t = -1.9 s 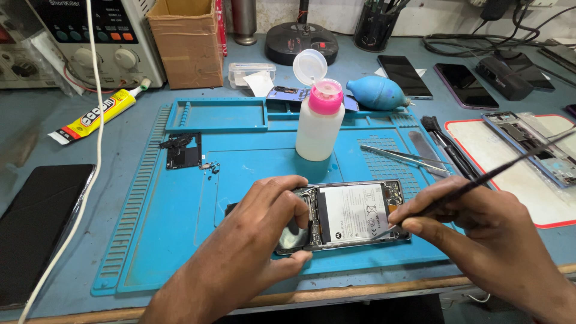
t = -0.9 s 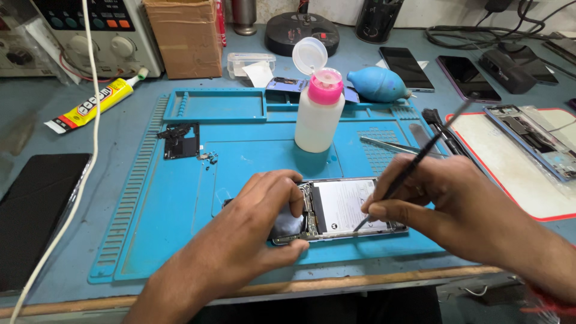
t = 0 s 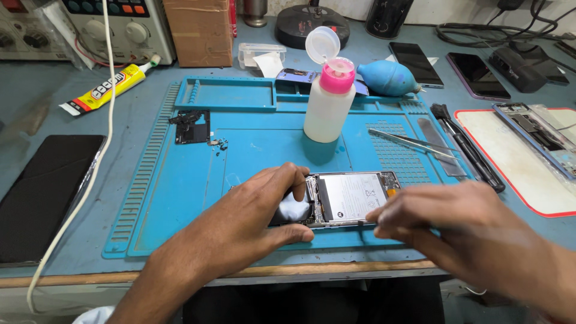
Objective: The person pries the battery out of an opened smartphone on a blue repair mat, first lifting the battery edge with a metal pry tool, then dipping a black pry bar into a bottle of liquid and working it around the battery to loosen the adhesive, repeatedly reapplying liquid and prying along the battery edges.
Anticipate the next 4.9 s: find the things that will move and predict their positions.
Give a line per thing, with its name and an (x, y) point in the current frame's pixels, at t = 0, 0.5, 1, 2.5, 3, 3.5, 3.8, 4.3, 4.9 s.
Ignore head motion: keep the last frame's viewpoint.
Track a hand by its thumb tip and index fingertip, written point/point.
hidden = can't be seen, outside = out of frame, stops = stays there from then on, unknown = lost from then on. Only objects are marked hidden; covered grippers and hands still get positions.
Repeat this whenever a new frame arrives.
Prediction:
thin metal pry tool with black grip: (407, 163) (405, 174) (441, 139) (393, 147) (390, 166) (422, 192) (422, 222) (422, 272) (427, 205)
right hand: (390, 239)/(388, 228) (387, 201)/(386, 191) (394, 191)/(397, 178) (361, 200)/(357, 196) (361, 212)/(351, 208) (372, 229)/(365, 219) (377, 238)/(369, 226) (374, 255)/(358, 232) (382, 223)/(364, 213)

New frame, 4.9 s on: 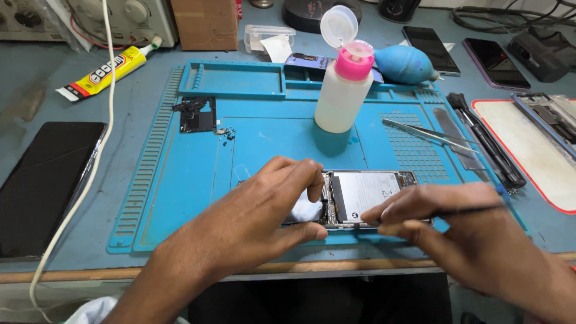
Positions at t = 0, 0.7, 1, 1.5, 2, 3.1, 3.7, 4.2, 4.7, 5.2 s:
thin metal pry tool with black grip: (455, 212) (380, 262) (380, 263) (383, 264) hidden (490, 153) (461, 143) (479, 165) (507, 245) (511, 283)
left hand: (323, 240)/(310, 198) (324, 239)/(311, 198) (324, 238)/(314, 194) (325, 239)/(314, 194) (330, 241)/(323, 189) (336, 242)/(330, 192) (338, 240)/(331, 192) (340, 239)/(330, 198) (337, 239)/(324, 204) (334, 240)/(322, 208)
right hand: (403, 229)/(384, 218) (366, 265)/(373, 260) (367, 265)/(371, 258) (371, 271)/(379, 259) (392, 261)/(386, 249) (437, 203)/(434, 193) (422, 205)/(421, 197) (435, 221)/(435, 222) (450, 251)/(431, 239) (436, 253)/(422, 240)

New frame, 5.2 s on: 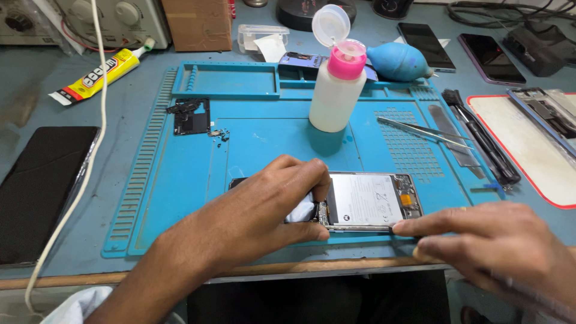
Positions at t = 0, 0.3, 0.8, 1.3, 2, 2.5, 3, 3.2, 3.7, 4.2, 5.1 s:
opened smartphone with white battery: (352, 201) (353, 202) (351, 202) (352, 201) (353, 198) (351, 189) (352, 188) (352, 188) (352, 189) (352, 187) (343, 193)
thin metal pry tool with black grip: (504, 283) (476, 280) (427, 274) (510, 234) (528, 265) (532, 188) (528, 169) (528, 171) (519, 152) (534, 241) (503, 171)
left hand: (327, 242)/(314, 210) (329, 245)/(315, 210) (328, 242)/(317, 205) (333, 250)/(341, 184) (328, 236)/(353, 178) (334, 219)/(342, 166) (336, 215)/(343, 159) (339, 214)/(343, 160) (336, 215)/(337, 164) (340, 217)/(339, 165) (341, 229)/(360, 160)
right hand: (430, 253)/(416, 240) (430, 254)/(420, 240) (414, 270)/(428, 267) (434, 234)/(427, 226) (439, 238)/(435, 229) (436, 209)/(438, 192) (435, 203)/(438, 189) (434, 204)/(439, 189) (437, 196)/(431, 184) (441, 215)/(437, 213) (422, 204)/(423, 185)

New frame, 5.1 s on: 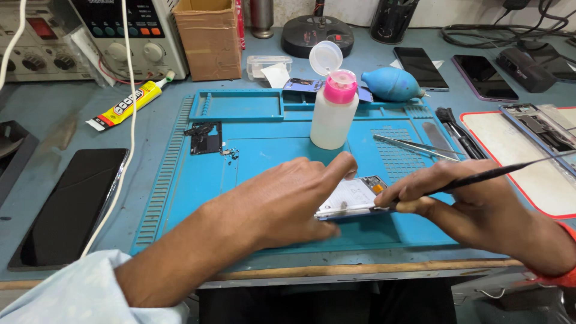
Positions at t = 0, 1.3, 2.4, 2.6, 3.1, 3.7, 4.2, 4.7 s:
thin metal pry tool with black grip: (474, 178) (482, 174) (464, 275) (463, 275) (464, 186) (479, 268) (466, 265) (466, 265)
left hand: (334, 233)/(349, 171) (323, 218)/(343, 175) (323, 214)/(339, 172) (324, 215)/(340, 172) (343, 248)/(336, 184) (328, 246)/(323, 189) (314, 243)/(312, 191) (316, 242)/(312, 190)
right hand: (407, 209)/(406, 192) (398, 213)/(400, 202) (390, 234)/(400, 222) (391, 232)/(405, 224) (400, 218)/(398, 203) (425, 261)/(415, 245) (457, 213)/(448, 188) (468, 128)/(474, 122)

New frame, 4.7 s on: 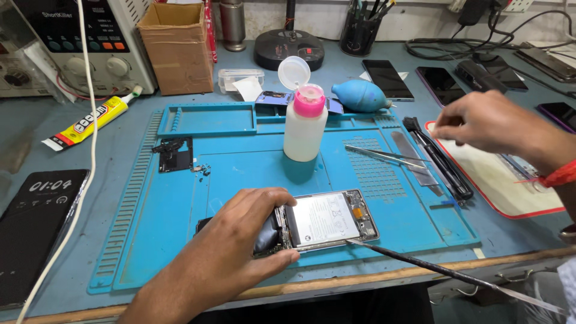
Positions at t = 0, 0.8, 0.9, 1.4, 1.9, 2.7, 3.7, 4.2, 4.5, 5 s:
black flat-ended pry bar: (436, 159) (441, 161) (441, 161) (434, 117) (400, 80) (351, 50) (365, 156) (357, 165) (380, 102) (370, 51)
plastic bottle with pink flip cap: (305, 125) (305, 125) (305, 125) (306, 125) (306, 123) (318, 141) (315, 146) stops
left hand: (292, 257)/(287, 204) (307, 239)/(293, 184) (297, 211)/(275, 150) (324, 145)/(286, 95) (323, 140)/(299, 97) (332, 157)/(316, 115) (326, 166)/(313, 117) stops
right hand: (434, 135)/(439, 129) (431, 159)/(442, 158) (429, 157)/(441, 155) (425, 115)/(422, 119) (411, 75)/(405, 71) (361, 52)/(360, 54) (374, 152)/(370, 151) (368, 191)/(365, 175) (394, 129)/(399, 109) (393, 52)/(392, 50)

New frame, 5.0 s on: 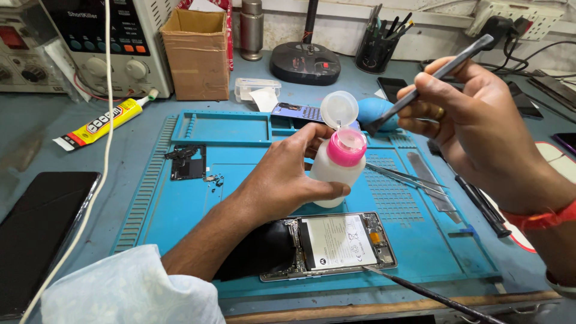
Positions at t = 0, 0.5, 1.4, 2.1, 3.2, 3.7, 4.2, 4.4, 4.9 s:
black flat-ended pry bar: (427, 85) (401, 102) (399, 195) (406, 210) (395, 94) (390, 99) (397, 109) (419, 151) (408, 210)
left hand: (348, 195)/(337, 139) (350, 197)/(340, 143) (347, 186)/(327, 131) (347, 189)/(328, 135) stops
right hand: (427, 79)/(425, 76) (400, 93)/(398, 93) (396, 198)/(395, 191) (394, 239)/(388, 222) (394, 90)/(397, 89) (389, 94)/(391, 92) (403, 100)/(401, 103) (424, 139)/(421, 138) (415, 203)/(409, 195)

